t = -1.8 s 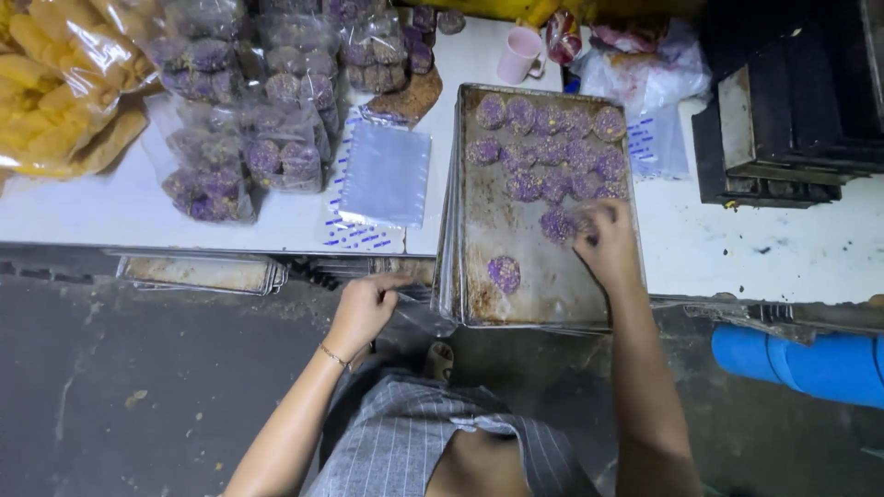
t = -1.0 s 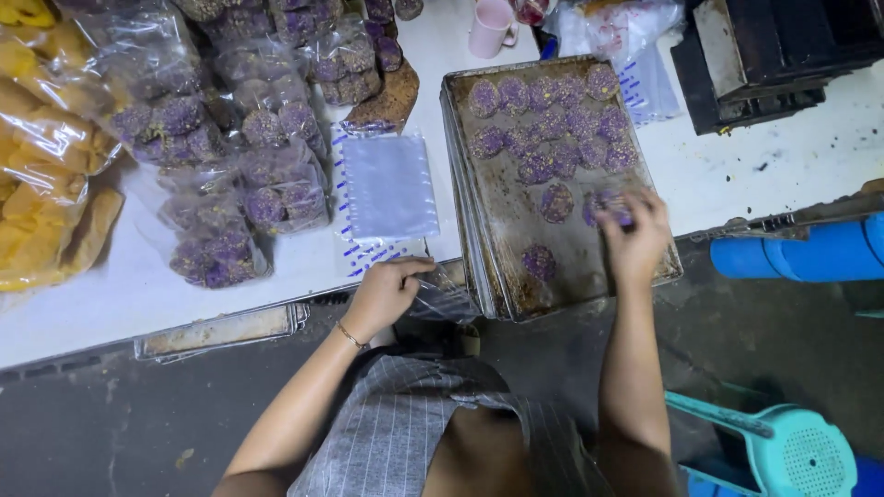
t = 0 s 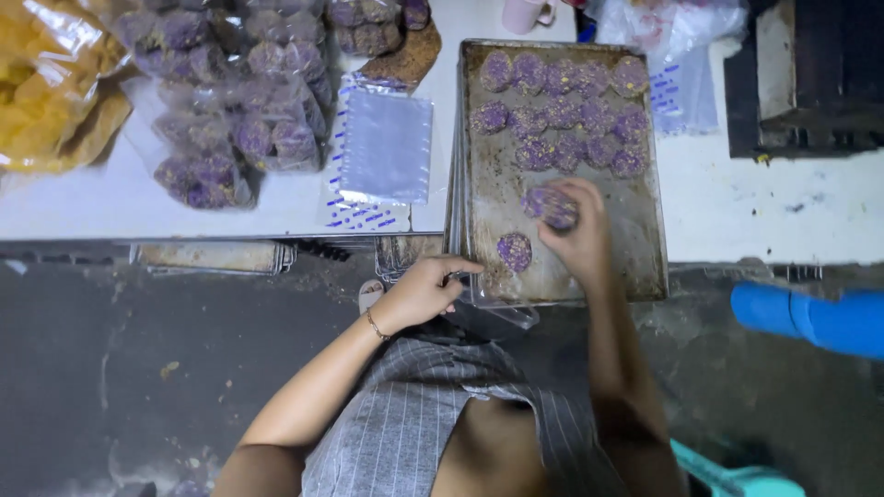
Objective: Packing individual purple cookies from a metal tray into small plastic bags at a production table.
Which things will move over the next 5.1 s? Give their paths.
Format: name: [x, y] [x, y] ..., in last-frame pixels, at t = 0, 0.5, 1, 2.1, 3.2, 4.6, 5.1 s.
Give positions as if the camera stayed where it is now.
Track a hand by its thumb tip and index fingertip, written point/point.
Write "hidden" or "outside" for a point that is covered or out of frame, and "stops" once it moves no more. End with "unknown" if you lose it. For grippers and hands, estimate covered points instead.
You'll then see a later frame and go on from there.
small clear plastic bag: [495, 304] [503, 287] [498, 220] [342, 153] hidden hidden hidden
small clear plastic bag: hidden hidden hidden hidden [396, 153] [462, 253] [455, 263]
purple cookie: [544, 206] [510, 248] hidden hidden hidden hidden hidden
purple cookie: [558, 211] [522, 259] hidden hidden hidden hidden hidden
purple cookie: hidden hidden hidden hidden [527, 155] [523, 214] [525, 214]
purple cookie: [628, 162] [628, 162] [628, 162] [628, 162] [628, 162] [628, 162] [634, 144]
left hand: [457, 283]/[482, 272] [492, 272]/[506, 240] [463, 223]/[485, 171] [316, 125]/[334, 113] [401, 177]/[405, 180] [404, 260]/[424, 248] [408, 264]/[429, 255]
right hand: [535, 227]/[560, 196] [520, 283]/[509, 242] [513, 150]/[482, 127] [365, 145]/[366, 143] [427, 179]/[424, 155] [523, 219]/[531, 206] [610, 148]/[630, 132]

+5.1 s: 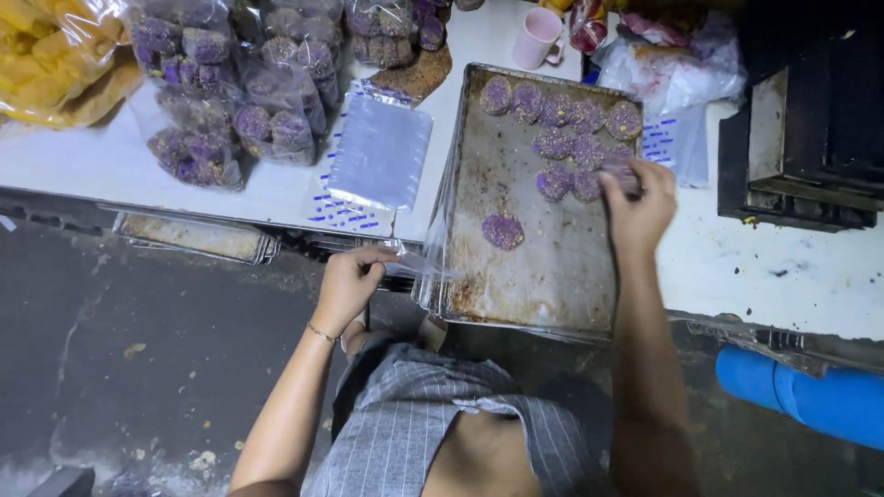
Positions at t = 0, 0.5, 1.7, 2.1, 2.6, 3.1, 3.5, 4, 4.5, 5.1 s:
small clear plastic bag: [425, 269] [430, 281] [485, 185] [499, 196] [498, 219] [401, 148] hidden hidden hidden hidden
small clear plastic bag: hidden hidden hidden hidden hidden hidden hidden [390, 190] [398, 191] [413, 242]
purple cookie: [503, 231] [503, 231] [481, 200] [495, 211] hidden hidden hidden hidden hidden hidden
purple cookie: [620, 179] [566, 180] hidden hidden hidden hidden hidden hidden hidden hidden
left hand: [378, 263]/[400, 258] [386, 267]/[415, 260] [482, 176]/[511, 146] [476, 179]/[505, 147] [489, 177]/[508, 153] [394, 129]/[398, 130] outside [387, 197]/[389, 199] [392, 154]/[399, 150] [393, 202]/[398, 204]
right hand: [597, 181]/[618, 168] [552, 192]/[588, 159] [527, 192]/[520, 172] [583, 188]/[584, 153] [493, 214]/[474, 177] [418, 126]/[406, 114] [525, 270]/[529, 267] [396, 199]/[397, 174] [413, 158]/[406, 164] [458, 181]/[454, 187]

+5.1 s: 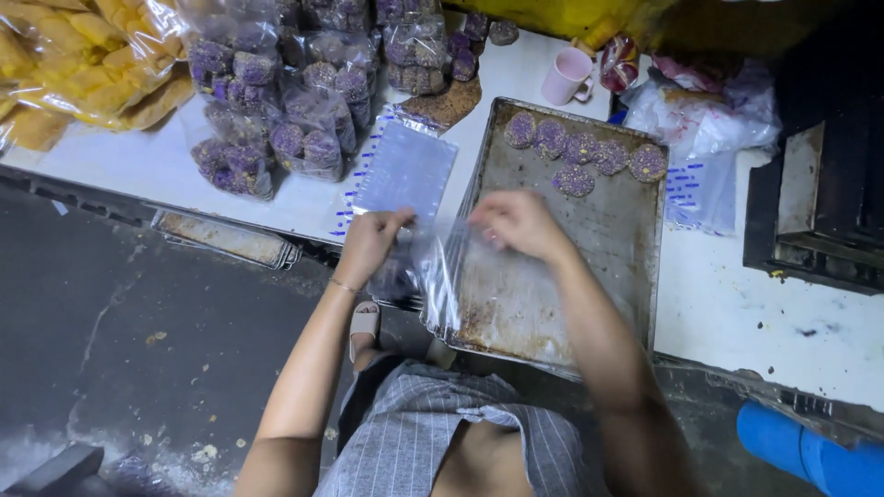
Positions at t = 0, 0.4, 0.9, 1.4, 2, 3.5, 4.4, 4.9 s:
small clear plastic bag: [431, 269] [439, 294] [442, 312] [446, 309] [474, 294] [476, 252] [444, 216] [317, 17]
purple cookie: [519, 130] [524, 153] [520, 215] [520, 215] [495, 227] hidden hidden hidden
purple cookie: [648, 162] [648, 162] [643, 151] [595, 161] [529, 219] hidden hidden hidden
left hand: [415, 229]/[420, 231] [388, 259]/[410, 249] [395, 275]/[422, 265] [400, 276]/[434, 269] [476, 247]/[489, 247] [468, 226]/[497, 201] [434, 196]/[442, 194] outside
right hand: [480, 215]/[476, 220] [516, 163]/[521, 139] [631, 164]/[646, 135] [574, 195]/[602, 153] [506, 244]/[534, 187] [554, 157]/[541, 112] [457, 204]/[461, 198] [512, 361]/[485, 389]

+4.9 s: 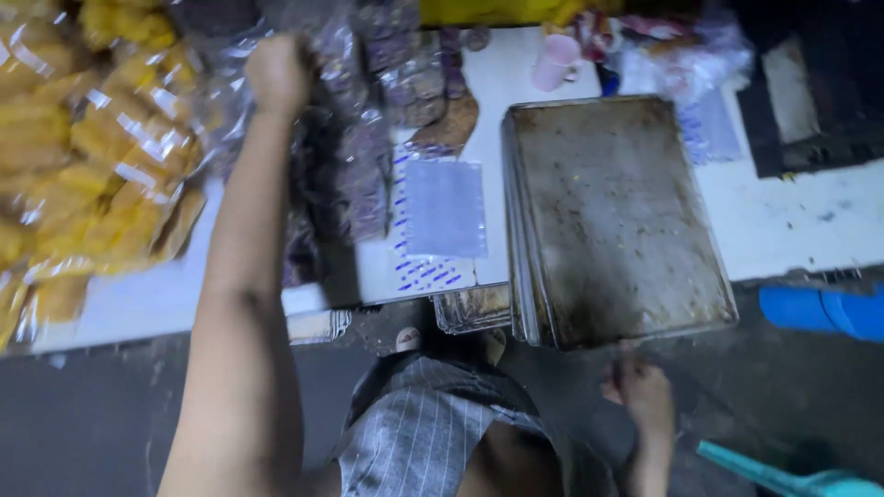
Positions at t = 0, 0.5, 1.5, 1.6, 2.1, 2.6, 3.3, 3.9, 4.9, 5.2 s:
metal baking tray: [619, 221] [668, 237] hidden hidden hidden hidden hidden hidden hidden hidden
small clear plastic bag: hidden hidden [638, 392] [660, 386] [568, 396] [498, 394] [573, 410] [591, 439] [569, 380] [594, 368]
purple cookie: hidden hidden [580, 313] [580, 313] [580, 313] [564, 315] [570, 323] [570, 323] [557, 331] hidden
purple cookie: hidden hidden [706, 302] [706, 302] [706, 302] [706, 302] [720, 308] [657, 313] [566, 329] hidden
left hand: [322, 58]/[303, 59] [364, 152]/[381, 116] [565, 353]/[575, 345] [597, 347]/[608, 342] [512, 352]/[506, 376] [452, 365]/[460, 359] [520, 380]/[524, 368] [529, 395]/[536, 377] [534, 330]/[558, 297] [555, 333]/[573, 295]
right hand: [624, 345]/[605, 378] [703, 347]/[716, 334] unknown

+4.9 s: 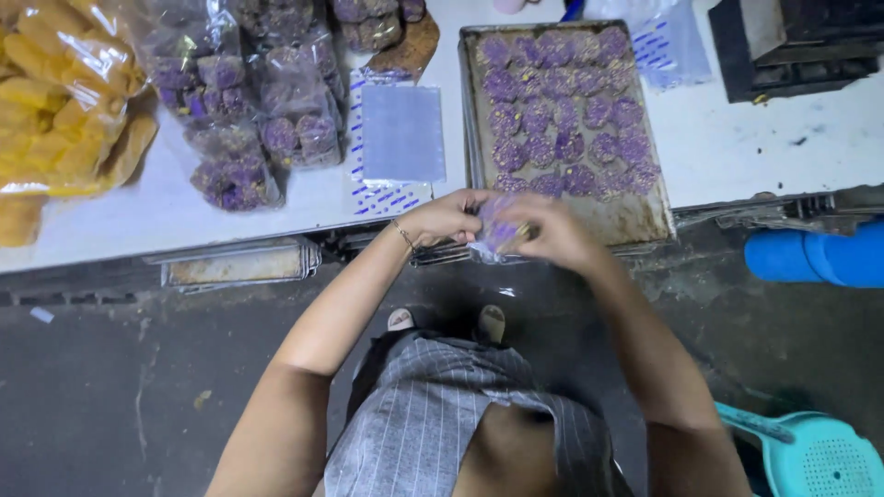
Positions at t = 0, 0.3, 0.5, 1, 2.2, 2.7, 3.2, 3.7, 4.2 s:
small clear plastic bag: [500, 255] [523, 243] [521, 244] [544, 244] [565, 234] [528, 222] [465, 186] [393, 29] [373, 27]
left hand: [480, 228]/[506, 198] [500, 229]/[520, 192] [508, 233]/[521, 197] [531, 240]/[530, 206] [537, 244]/[538, 196] [514, 208]/[517, 175] [444, 155]/[464, 147] [371, 27]/[376, 31] [421, 172]/[425, 171]
right hand: [519, 248]/[508, 210] [537, 252]/[504, 234] [529, 240]/[500, 228] [532, 240]/[511, 228] [528, 198]/[510, 175] [544, 182]/[570, 144] [503, 167]/[498, 155] [540, 134]/[533, 130] [456, 165]/[452, 149]

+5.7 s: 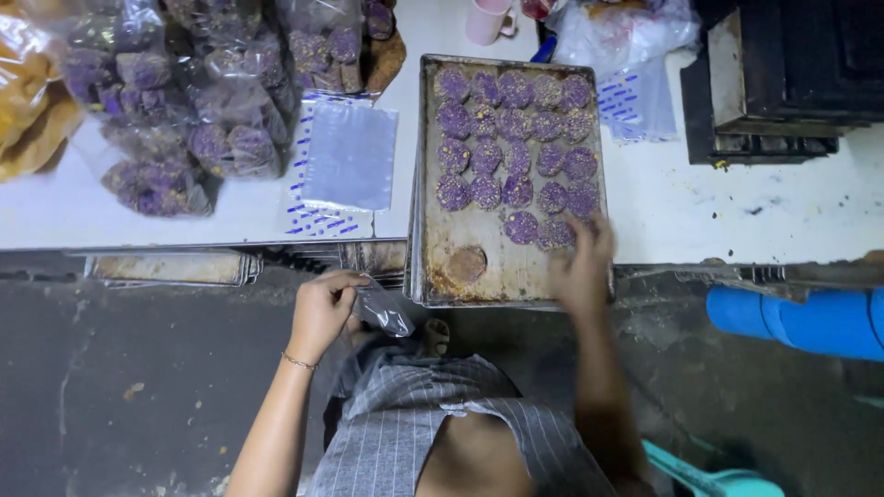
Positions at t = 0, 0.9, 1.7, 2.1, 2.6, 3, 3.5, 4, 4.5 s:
small clear plastic bag: [380, 308] [354, 259] [402, 326] [427, 343] [453, 328] [446, 276] [437, 249] [450, 271] [450, 250]
purple cookie: [467, 264] [467, 264] [467, 264] [467, 264] [479, 238] [462, 245] [437, 256] [450, 273] hidden
left hand: [350, 287]/[371, 282] [333, 227]/[359, 230] [358, 313]/[394, 308] [385, 342]/[416, 329] [439, 297]/[452, 293] [439, 247]/[467, 234] [414, 244]/[445, 206] [429, 270]/[451, 226] [440, 225]/[456, 191]
right hand: [556, 253]/[559, 222] [548, 236]/[551, 220] [505, 225]/[515, 206] [509, 248]/[535, 215] [468, 276]/[479, 222] [468, 265]/[445, 260] [453, 201]/[452, 201] [434, 212]/[427, 166] [463, 230]/[448, 217]

